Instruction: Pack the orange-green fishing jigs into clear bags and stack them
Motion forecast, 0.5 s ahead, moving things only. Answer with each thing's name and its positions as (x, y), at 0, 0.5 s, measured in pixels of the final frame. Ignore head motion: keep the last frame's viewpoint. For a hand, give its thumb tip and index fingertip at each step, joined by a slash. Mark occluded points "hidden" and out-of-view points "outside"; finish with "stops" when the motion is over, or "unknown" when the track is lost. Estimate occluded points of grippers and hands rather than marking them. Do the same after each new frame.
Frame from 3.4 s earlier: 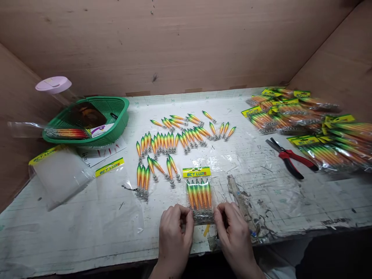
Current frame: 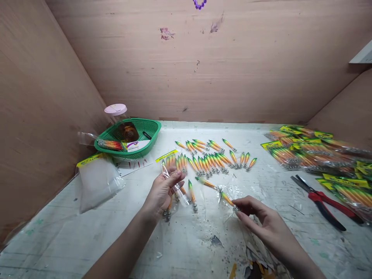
empty clear bag with yellow header: (174, 179) (180, 184)
orange-green fishing jig: (229, 201) (213, 224)
left hand: (181, 172)/(175, 170) (190, 179)/(181, 175)
right hand: (237, 212)/(234, 208) (235, 253)/(226, 247)

